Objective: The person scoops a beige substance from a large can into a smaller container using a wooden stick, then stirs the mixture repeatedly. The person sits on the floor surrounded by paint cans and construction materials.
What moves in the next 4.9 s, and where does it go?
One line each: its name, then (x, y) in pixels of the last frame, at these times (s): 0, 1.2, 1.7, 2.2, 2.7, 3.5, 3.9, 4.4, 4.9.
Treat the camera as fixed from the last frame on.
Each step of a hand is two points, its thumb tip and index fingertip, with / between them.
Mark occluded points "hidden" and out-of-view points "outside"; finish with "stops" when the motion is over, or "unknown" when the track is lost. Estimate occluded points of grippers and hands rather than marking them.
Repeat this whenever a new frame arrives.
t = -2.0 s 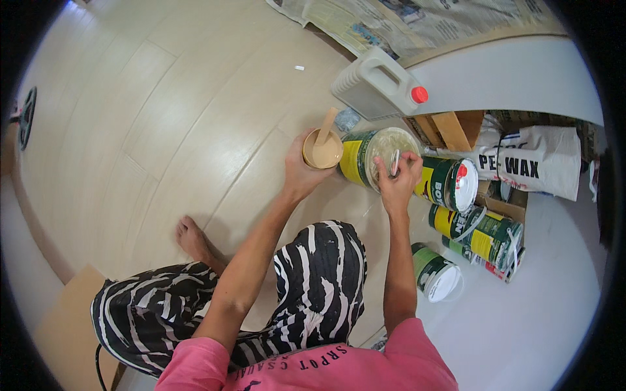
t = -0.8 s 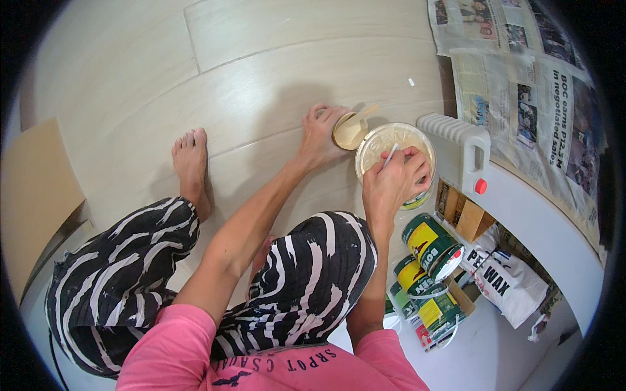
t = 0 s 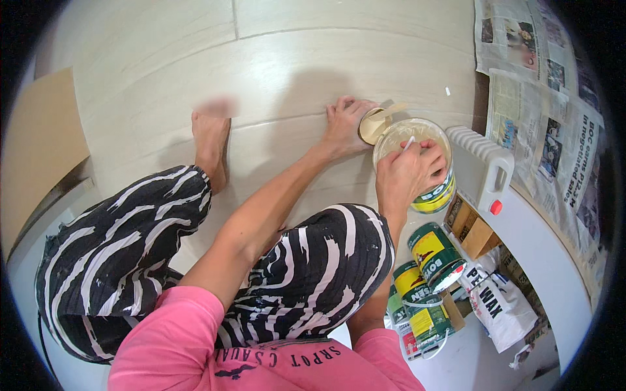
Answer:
small yellow cup: (375, 126) (373, 125) (374, 124) (380, 139) (411, 172) hidden hidden hidden hidden
wooden stirring stick: (388, 112) (387, 113) (388, 112) (397, 125) (429, 160) hidden hidden hidden hidden
large green and yellow paint can: (416, 164) (415, 161) (413, 159) (417, 177) (428, 207) (433, 204) stops
left hand: (376, 144)/(376, 108) (375, 143)/(376, 109) (376, 142)/(376, 107) (382, 157)/(386, 122) (404, 190)/(419, 155) unknown
right hand: (400, 154)/(406, 148) (393, 142)/(402, 139) (396, 141)/(402, 140) (413, 176)/(422, 166) (437, 222)/(443, 219) unknown

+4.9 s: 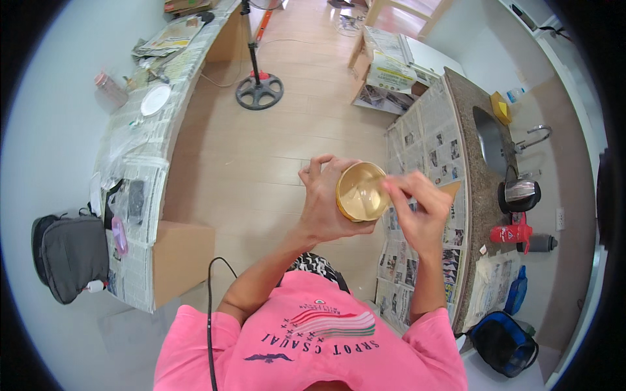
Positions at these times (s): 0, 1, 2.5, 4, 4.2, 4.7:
small yellow cup: (363, 192) (379, 91) (387, 85) stops
wooden stirring stick: (373, 183) (388, 79) (389, 78) (388, 71) (387, 66) (388, 72)
left hand: (367, 219)/(360, 164) (376, 114)/(385, 71) (385, 108)/(389, 66) stops
right hand: (385, 192)/(382, 187) (396, 82)/(397, 75) (400, 81)/(401, 73) (398, 75)/(397, 67) (399, 71)/(399, 64) (397, 76)/(397, 68)

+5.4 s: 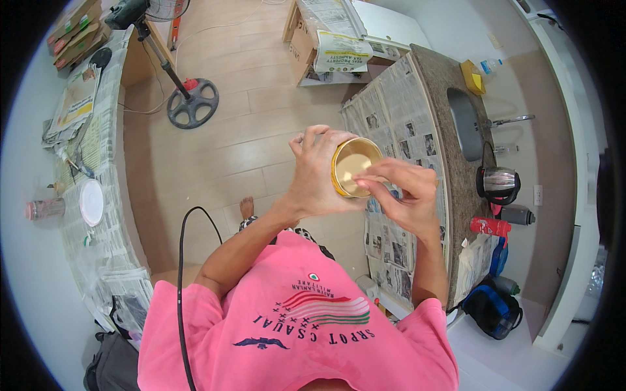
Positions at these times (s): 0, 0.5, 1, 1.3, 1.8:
wooden stirring stick: (354, 180) (355, 182) (357, 164) (360, 176) (363, 181)
right hand: (362, 182)/(363, 173) (366, 181)/(367, 172) (369, 168)/(370, 158) (371, 175)/(373, 166) (379, 181)/(380, 174)

